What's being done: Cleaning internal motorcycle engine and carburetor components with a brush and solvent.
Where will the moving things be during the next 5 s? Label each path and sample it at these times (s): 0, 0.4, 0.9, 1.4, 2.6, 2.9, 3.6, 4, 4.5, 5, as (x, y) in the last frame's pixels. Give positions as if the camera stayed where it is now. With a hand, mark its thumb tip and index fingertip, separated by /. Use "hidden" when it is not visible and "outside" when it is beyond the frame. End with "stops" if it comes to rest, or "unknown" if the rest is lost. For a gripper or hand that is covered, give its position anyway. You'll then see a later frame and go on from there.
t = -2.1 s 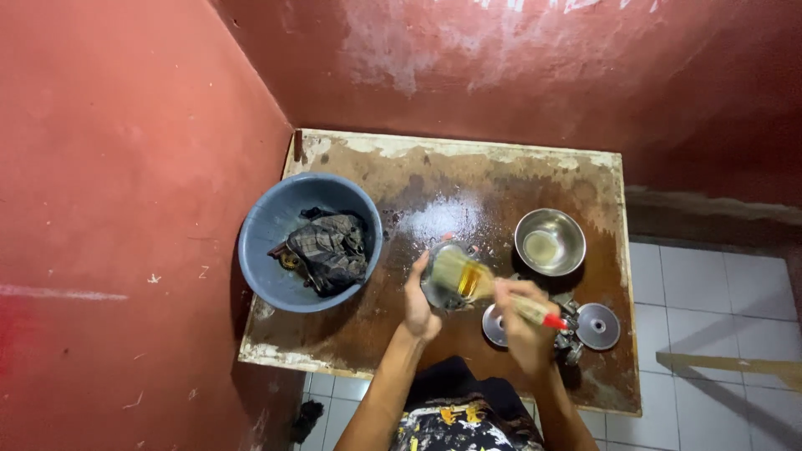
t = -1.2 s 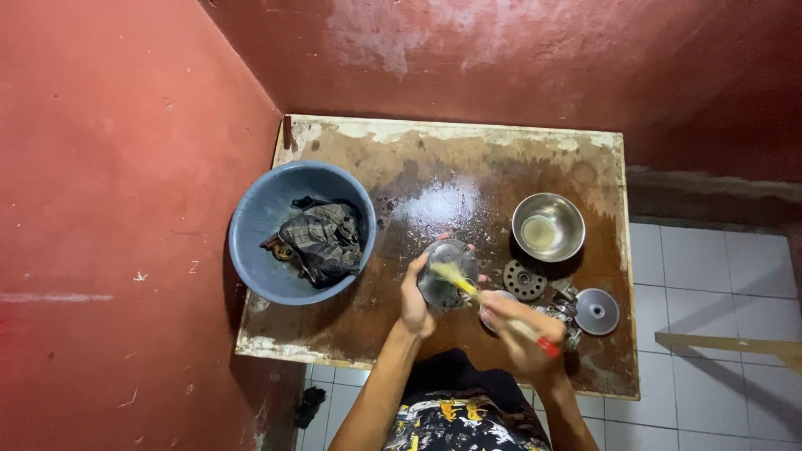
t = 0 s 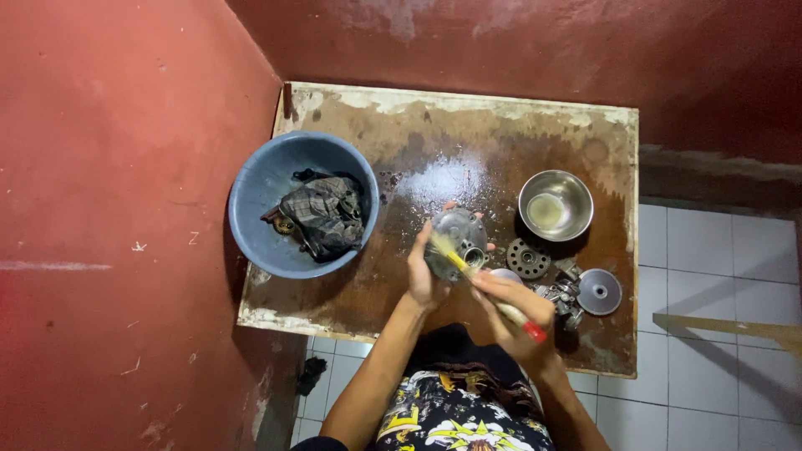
paintbrush with red-tipped wooden handle: (474, 276) (463, 277) (492, 257) (536, 249) (485, 259) (493, 250) (490, 269) (486, 276) (475, 273) (498, 253)
round gray metal engine cover: (456, 244) (453, 241) (453, 246) (447, 246) (456, 247) (454, 245) (440, 233) (441, 229) (442, 231) (447, 236)
left hand: (424, 223)/(458, 204) (413, 225)/(444, 204) (429, 227)/(453, 201) (423, 228)/(447, 203) (421, 221)/(463, 205) (421, 218)/(461, 203) (421, 225)/(433, 194) (415, 224)/(425, 196) (418, 229)/(427, 201) (411, 222)/(435, 200)
right hand: (478, 293)/(476, 281) (471, 292)/(469, 278) (493, 278)/(497, 260) (538, 266)/(540, 250) (489, 280)/(486, 266) (487, 282)/(483, 265) (496, 294)/(495, 276) (504, 289)/(503, 275) (484, 294)/(478, 278) (504, 272)/(502, 258)

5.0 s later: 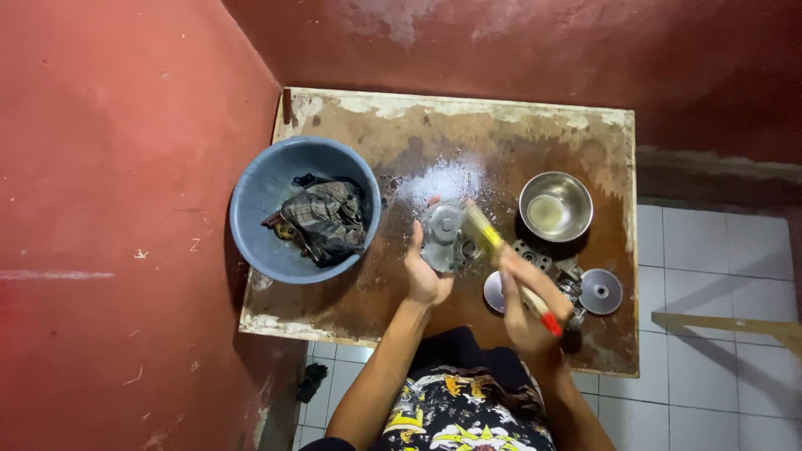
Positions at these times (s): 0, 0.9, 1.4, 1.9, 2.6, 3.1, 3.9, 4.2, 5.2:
paintbrush with red-tipped wooden handle: (501, 252) (481, 250) (488, 266) (543, 281) (521, 293) (534, 335) (530, 313) (532, 303) (490, 291)
round gray metal engine cover: (449, 236) (437, 236) (447, 236) (471, 237) (443, 163) (421, 152) (594, 239) stops
left hand: (413, 222)/(437, 199) (399, 220)/(431, 193) (413, 218)/(444, 193) (473, 234)/(477, 194) (463, 181)/(451, 138) (438, 163)/(420, 122) (458, 270)/(454, 247) (373, 275)/(375, 268) (311, 238)/(305, 229)
right hand: (507, 271)/(505, 257) (484, 271)/(483, 258) (490, 289)/(488, 278) (572, 296)/(563, 286) (543, 294)/(541, 290) (556, 344)/(553, 339) (552, 320)/(547, 320) (554, 310)/(551, 306) (506, 287)/(504, 284)

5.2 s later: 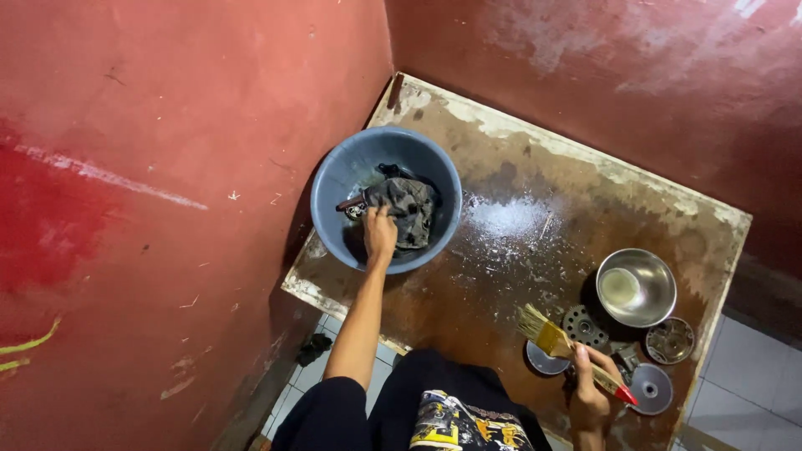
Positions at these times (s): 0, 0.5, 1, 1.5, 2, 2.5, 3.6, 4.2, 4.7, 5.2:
paintbrush with red-tipped wooden handle: (561, 345) (570, 350) (576, 333) (578, 331) (582, 334) (578, 329) (653, 319) (643, 318) (596, 320) (571, 303)
dirty dark gray rag: (403, 209) (385, 134) (388, 158) stops
curved metal brake shoe: hidden (395, 220) (393, 211) (391, 201) (395, 205) (401, 178) (532, 301) (536, 291) (542, 288) (526, 288)
left hand: (390, 217)/(388, 207) (365, 134)/(357, 130) (409, 223)/(402, 193) (413, 233)/(402, 211) (398, 212)/(396, 186) (408, 185)/(395, 180) (523, 277)/(540, 294) (524, 267)/(544, 282) (540, 261)/(559, 257) (531, 254)/(552, 253)
right hand: (581, 349)/(578, 344) (587, 353)/(585, 347) (597, 339)/(594, 335) (599, 337)/(596, 335) (603, 337)/(601, 334) (601, 333)/(597, 333) (664, 314)/(664, 319) (657, 319)/(650, 321) (642, 344)/(630, 333) (599, 328)/(593, 322)

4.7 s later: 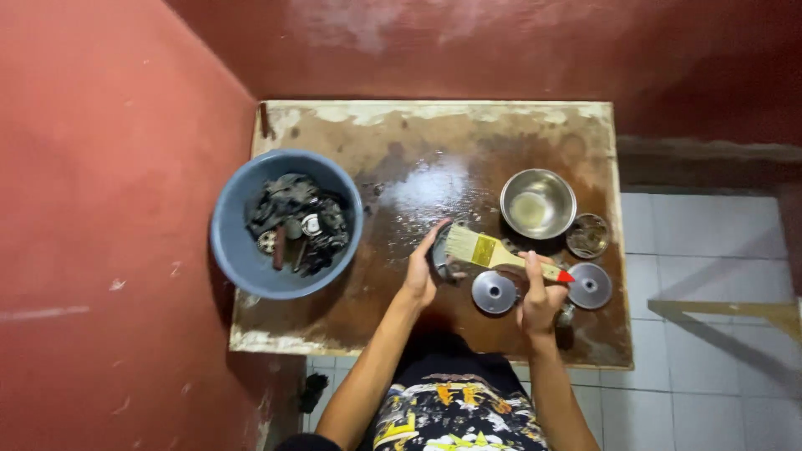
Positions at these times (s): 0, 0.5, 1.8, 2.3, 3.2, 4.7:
paintbrush with red-tipped wooden handle: (497, 256) (461, 254) (444, 274) (463, 250) (472, 252) (471, 254)
curved metal brake shoe: (440, 252) (427, 258) (426, 244) (427, 254) (426, 246) (431, 250)
left hand: (430, 229)/(448, 217) (418, 228)/(439, 217) (412, 222)/(440, 220) (416, 220)/(441, 222) (416, 212)/(444, 218) (420, 215)/(446, 215)
right hand: (538, 257)/(528, 252) (490, 264)/(485, 261) (467, 279)/(468, 276) (487, 262)/(484, 258) (488, 273)/(487, 272) (481, 279)/(479, 276)

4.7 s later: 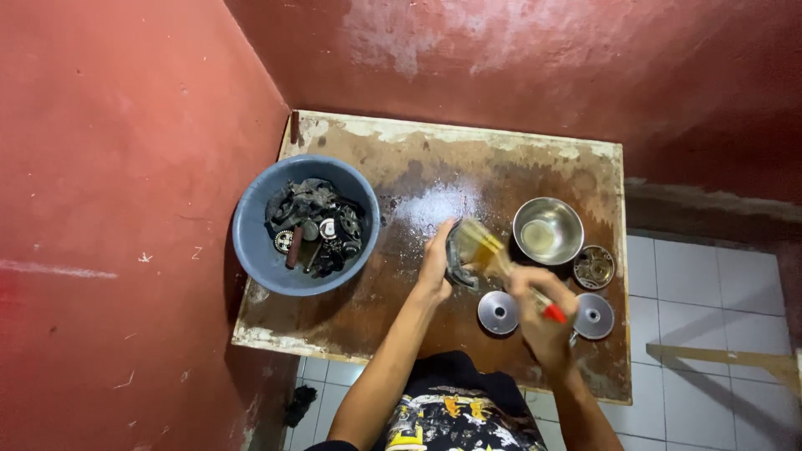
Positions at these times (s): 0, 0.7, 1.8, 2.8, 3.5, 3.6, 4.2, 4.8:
paintbrush with red-tipped wooden handle: (497, 259) (497, 253) (478, 287) (489, 266) (494, 260) (480, 276) (479, 271) (479, 262)
curved metal brake shoe: (454, 256) (455, 257) (450, 230) (451, 251) (450, 243) (446, 245) (455, 236) (453, 255)
left hand: (447, 221)/(471, 225) (453, 213)/(473, 227) (438, 194)/(466, 204) (439, 200)/(471, 208) (436, 195)/(469, 201) (434, 197)/(465, 202) (439, 207)/(472, 209) (439, 205)/(470, 209)
right hand: (506, 284)/(505, 281) (516, 268)/(514, 266) (488, 300)/(489, 298) (493, 295)/(493, 288) (506, 283)/(506, 282) (495, 295)/(500, 295) (506, 278)/(506, 282) (501, 273)/(499, 275)

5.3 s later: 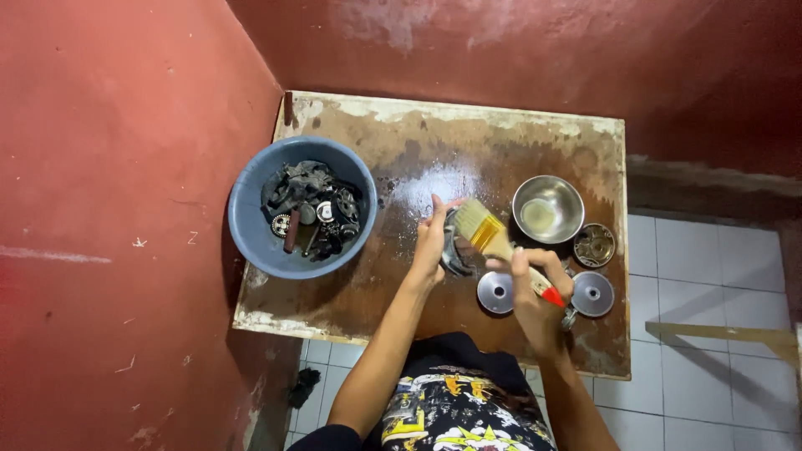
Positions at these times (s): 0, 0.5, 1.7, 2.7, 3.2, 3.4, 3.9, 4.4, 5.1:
paintbrush with red-tipped wooden handle: (497, 244) (472, 281) (471, 267) (464, 267) (476, 242) (483, 248) (465, 258) (486, 243) (463, 264)
curved metal brake shoe: (451, 246) (447, 241) (446, 229) (442, 241) (443, 248) (437, 240) (439, 232) (445, 254) (453, 232)
left hand: (434, 200)/(465, 205) (423, 218)/(459, 218) (420, 209)/(459, 206) (414, 208)/(460, 209) (411, 204)/(455, 203) (407, 200)/(452, 201) (427, 201)/(451, 203) (429, 199)/(459, 209) (393, 206)/(410, 215)
right hand: (513, 259)/(510, 265) (490, 285)/(490, 288) (496, 271)/(495, 274) (487, 276)/(485, 279) (507, 253)/(503, 254) (496, 264)/(491, 271) (489, 269)/(488, 271) (514, 254)/(507, 258) (491, 281)/(486, 282)

